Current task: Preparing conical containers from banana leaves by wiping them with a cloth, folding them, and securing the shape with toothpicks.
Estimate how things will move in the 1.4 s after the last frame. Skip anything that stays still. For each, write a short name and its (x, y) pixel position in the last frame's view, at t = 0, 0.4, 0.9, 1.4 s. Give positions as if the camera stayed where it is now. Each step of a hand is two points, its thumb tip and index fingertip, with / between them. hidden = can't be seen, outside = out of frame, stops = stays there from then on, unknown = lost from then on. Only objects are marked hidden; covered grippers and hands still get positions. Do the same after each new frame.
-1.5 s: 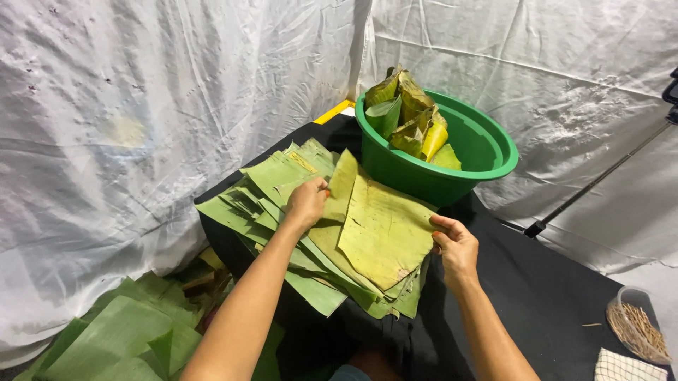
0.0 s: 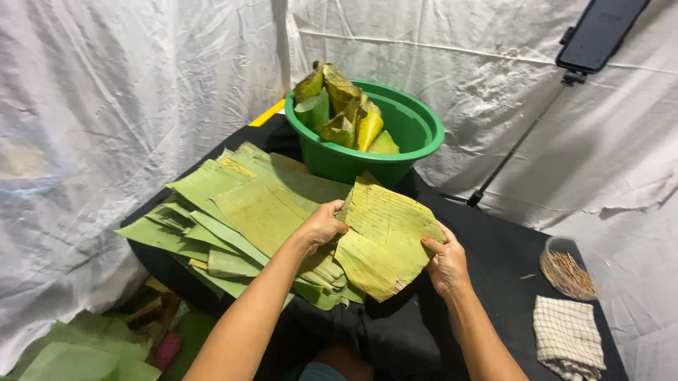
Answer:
yellow-green banana leaf piece: (386, 239) (431, 257) (475, 301) (478, 306)
white checkered cloth: (567, 336) (567, 336) (567, 336) (588, 356)
left hand: (345, 232)/(352, 207) (389, 250)/(399, 229) (435, 290)/(437, 267) (447, 318)/(451, 300)
right hand: (421, 238)/(433, 220) (466, 258)/(480, 241) (515, 301)/(534, 278) (555, 341)/(551, 312)

